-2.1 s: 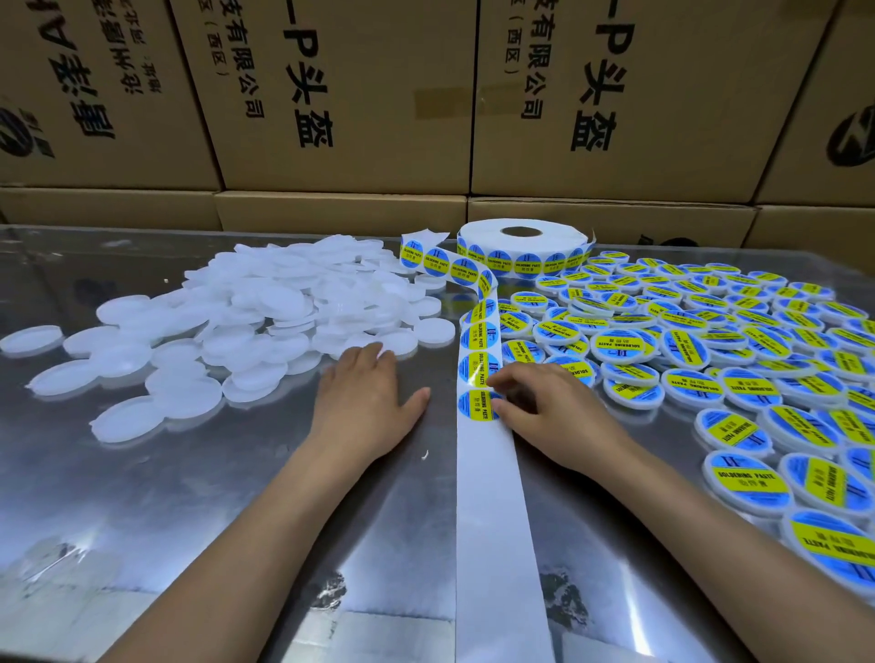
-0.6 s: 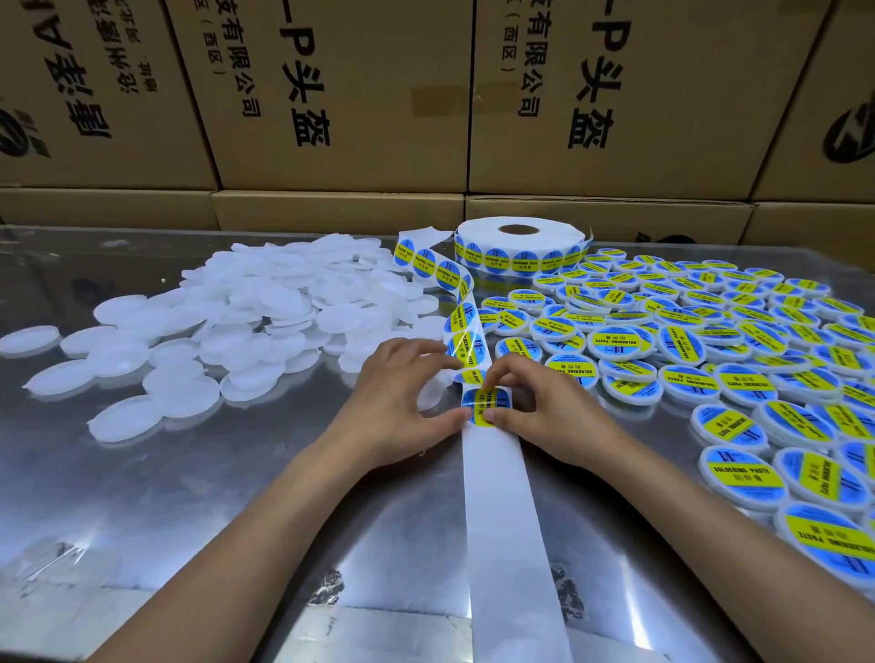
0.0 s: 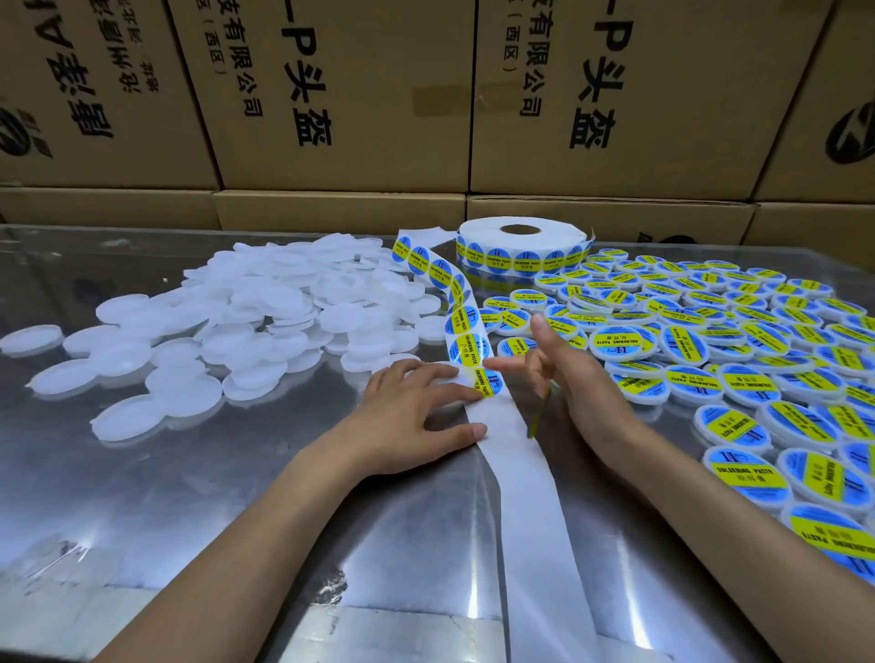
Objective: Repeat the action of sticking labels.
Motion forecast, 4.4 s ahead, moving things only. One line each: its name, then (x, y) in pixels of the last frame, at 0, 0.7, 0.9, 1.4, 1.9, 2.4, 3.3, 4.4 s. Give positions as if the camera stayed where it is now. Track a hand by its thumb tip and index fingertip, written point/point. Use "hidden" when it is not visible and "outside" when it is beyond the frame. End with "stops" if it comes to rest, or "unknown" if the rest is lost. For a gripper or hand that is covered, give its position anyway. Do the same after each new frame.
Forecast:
round white plastic lid: (440, 382) (442, 373) (457, 359) (488, 370) (489, 371) (485, 372) (501, 375) (521, 360)
round blue and yellow label: (537, 414) (498, 365) (498, 363) (492, 366) (492, 368) (486, 372) (501, 374) (521, 359)
left hand: (482, 425)/(484, 390) (425, 365)/(465, 346) (442, 357)/(458, 324) (470, 368)/(482, 334) (473, 371)/(485, 336) (467, 374)/(482, 339) (475, 352)/(501, 339) (455, 357)/(467, 360)
right hand: (533, 317)/(542, 397) (515, 346)/(498, 342) (509, 347)/(494, 343) (505, 346)/(491, 350) (504, 350)/(496, 353) (491, 356)/(504, 357) (502, 333)/(508, 393) (537, 336)/(535, 347)

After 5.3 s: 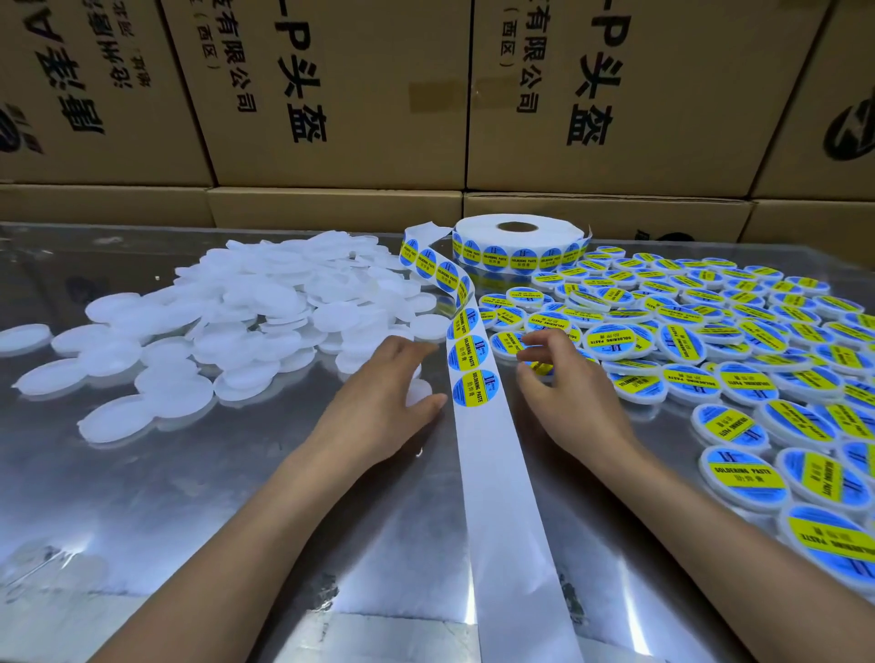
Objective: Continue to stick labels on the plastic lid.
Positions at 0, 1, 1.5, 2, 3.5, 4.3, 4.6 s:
round white plastic lid: (414, 394) hidden hidden (430, 441) (455, 385) (472, 396) (472, 395)
round blue and yellow label: (476, 388) (474, 404) (471, 399) (521, 405) (478, 386) (476, 395) (474, 394)
left hand: (445, 389)/(442, 341) (470, 406)/(468, 368) (474, 409)/(476, 375) (472, 369)/(469, 401) (483, 418)/(472, 314) (510, 430)/(486, 310) (509, 428)/(482, 308)
right hand: (520, 363)/(520, 340) (471, 398)/(476, 361) (467, 397)/(465, 372) (507, 326)/(488, 372) (493, 374)/(476, 378) (480, 382)/(472, 388) (476, 378)/(481, 385)

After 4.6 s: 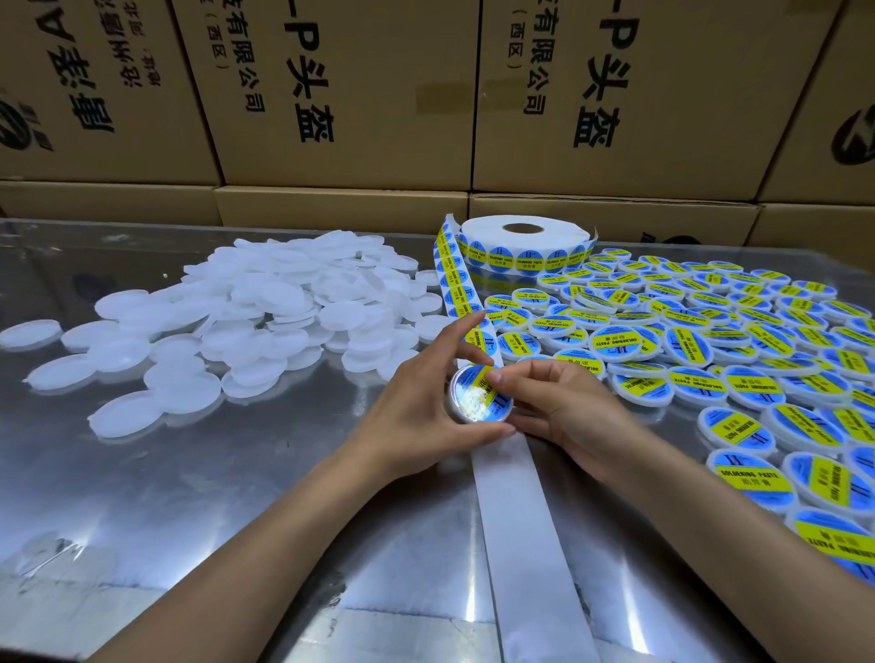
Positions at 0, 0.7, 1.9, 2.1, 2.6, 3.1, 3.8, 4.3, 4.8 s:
long strip of label backing paper: (500, 448) (500, 448) (500, 448) (500, 448) (500, 448) (491, 432) (497, 439) stops
round white plastic lid: (479, 395) (482, 385) (509, 366) (544, 352) (539, 370) (517, 347) stops
round white plastic lid: (398, 364) (398, 364) hidden hidden (422, 371) (430, 389) hidden hidden hidden
round blue and yellow label: (481, 394) (483, 384) (509, 365) (544, 351) (539, 367) (517, 345) stops
round blue and yellow label: (480, 388) (480, 388) (480, 388) (480, 388) (480, 388) (480, 388) (486, 413) (489, 414) (525, 395)
left hand: (515, 428)/(489, 308) (516, 420)/(489, 300) (484, 377)/(487, 349) (452, 389)/(442, 354) (453, 391)/(436, 361) (460, 389)/(439, 390) (488, 421)/(479, 364) (487, 421)/(475, 372) (495, 418)/(477, 373)
right hand: (483, 378)/(487, 385) (456, 388)/(464, 356) (518, 343)/(515, 369) (538, 342)/(548, 341) (526, 367)/(532, 352) (497, 378)/(488, 359) (477, 410)/(475, 367) (474, 403)/(488, 400) (522, 319)/(497, 358)

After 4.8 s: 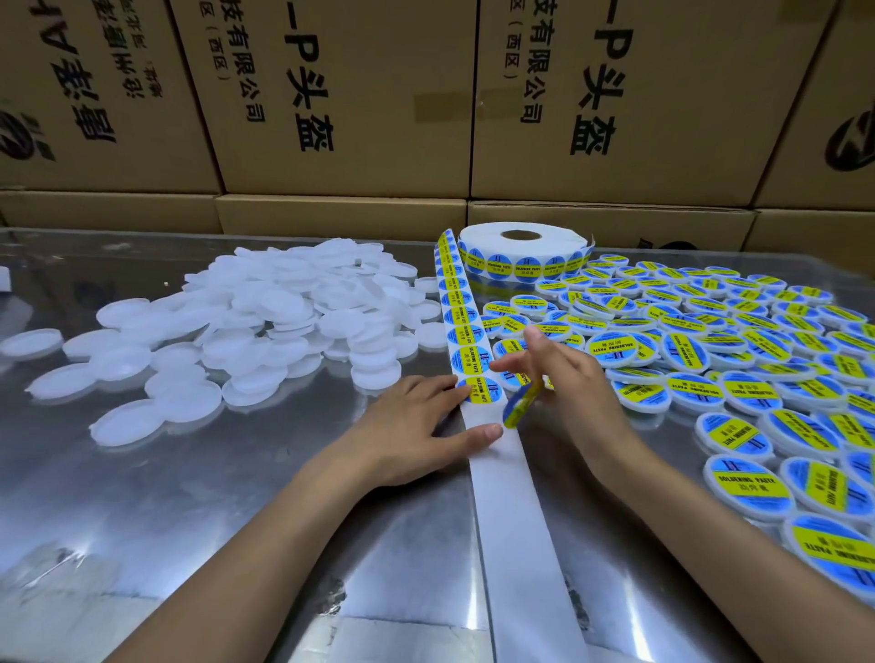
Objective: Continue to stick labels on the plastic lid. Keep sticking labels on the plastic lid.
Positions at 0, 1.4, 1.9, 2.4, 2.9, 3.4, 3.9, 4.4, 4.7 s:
round white plastic lid: hidden (467, 382) (474, 386) (477, 388) (477, 385) (489, 384) (501, 381) (502, 368) (544, 344)
round blue and yellow label: (522, 402) (475, 381) (478, 385) (479, 387) (480, 384) (490, 381) (501, 379) (502, 365) (544, 342)
left hand: (493, 425)/(476, 380) (492, 414)/(474, 350) (500, 416)/(479, 350) (506, 419)/(482, 351) (509, 417)/(476, 346) (511, 418)/(486, 322) (523, 415)/(493, 325) (490, 381)/(508, 367) (429, 372)/(436, 347)
right hand: (519, 327)/(495, 365) (492, 367)/(479, 369) (488, 368)/(483, 375) (489, 368)/(486, 374) (485, 366)/(492, 369) (468, 398)/(455, 385) (515, 335)/(472, 369) (507, 341)/(491, 375) (528, 346)/(528, 363)

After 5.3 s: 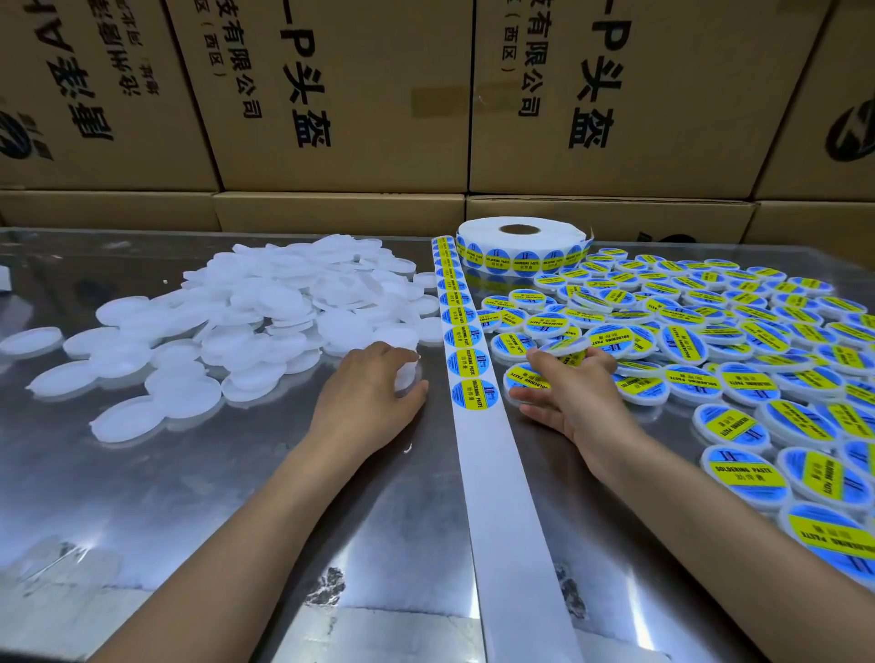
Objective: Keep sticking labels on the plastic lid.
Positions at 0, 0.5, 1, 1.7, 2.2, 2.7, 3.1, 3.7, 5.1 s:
long strip of label backing paper: (485, 440) (485, 440) (485, 440) (485, 440) (459, 425) (459, 428) (463, 431) (486, 421) (493, 431)
round white plastic lid: (403, 375) hidden hidden hidden hidden hidden hidden hidden (463, 367)
round blue and yellow label: (474, 394) (474, 394) (474, 394) (474, 394) (474, 394) (461, 391) (461, 394) (483, 339) (468, 362)
left hand: (422, 375)/(417, 348) (487, 412)/(481, 375) (482, 410)/(477, 372) (481, 407)/(476, 372) (474, 411)/(465, 365) (474, 409)/(466, 367) (485, 404)/(470, 385) (469, 355)/(479, 390) (488, 398)/(466, 310)
right hand: (528, 347)/(573, 339) (501, 368)/(504, 329) (468, 344)/(482, 313) (495, 343)/(491, 334) (465, 395)/(466, 356) (467, 398)/(469, 362) (465, 398)/(473, 384) (529, 302)/(503, 340) (482, 351)/(474, 353)

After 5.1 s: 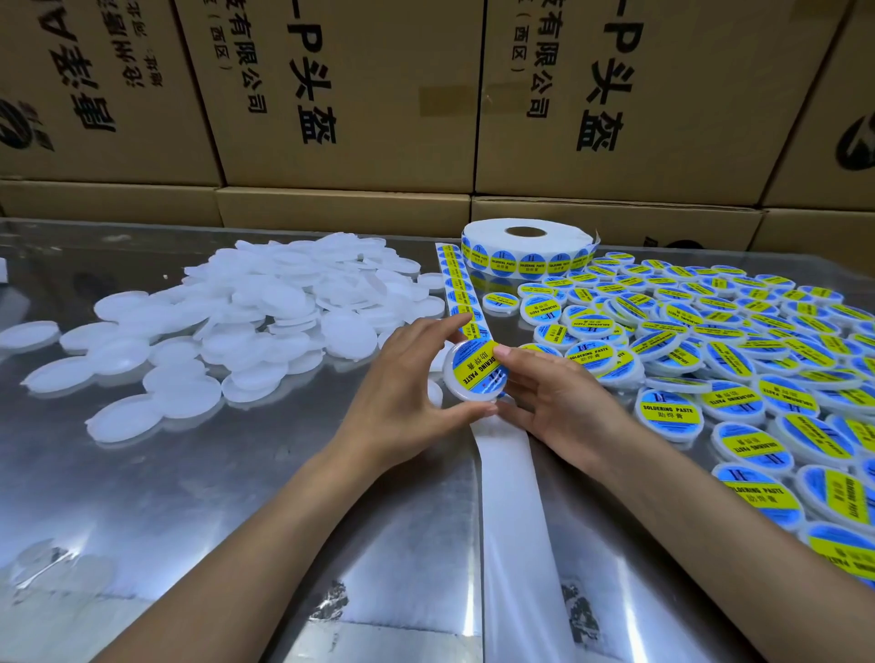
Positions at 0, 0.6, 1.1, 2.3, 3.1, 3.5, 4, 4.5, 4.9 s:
round white plastic lid: (472, 372) (476, 372) (475, 369) (498, 376) (529, 356) (532, 354) (532, 354) (532, 354) hidden
round blue and yellow label: (479, 368) (479, 369) (477, 368) (499, 373) (529, 353) (531, 353) (533, 352) (533, 352) hidden
round blue and yellow label: (475, 379) (475, 379) (475, 379) (475, 379) (475, 379) (475, 379) (474, 402) (482, 394) (501, 389)
left hand: (497, 404)/(475, 313) (501, 402)/(475, 311) (502, 395)/(472, 307) (522, 409)/(493, 317) (503, 437)/(486, 381) (502, 430)/(483, 368) (480, 416)/(469, 368) (481, 416)/(474, 371) (488, 417)/(473, 370)
right hand: (490, 356)/(482, 358) (488, 356)/(491, 363) (481, 357)/(492, 359) (517, 326)/(481, 361) (529, 353)/(554, 336) (505, 370)/(495, 363) (479, 401)/(473, 390) (476, 397)/(475, 371) (488, 338)/(490, 373)

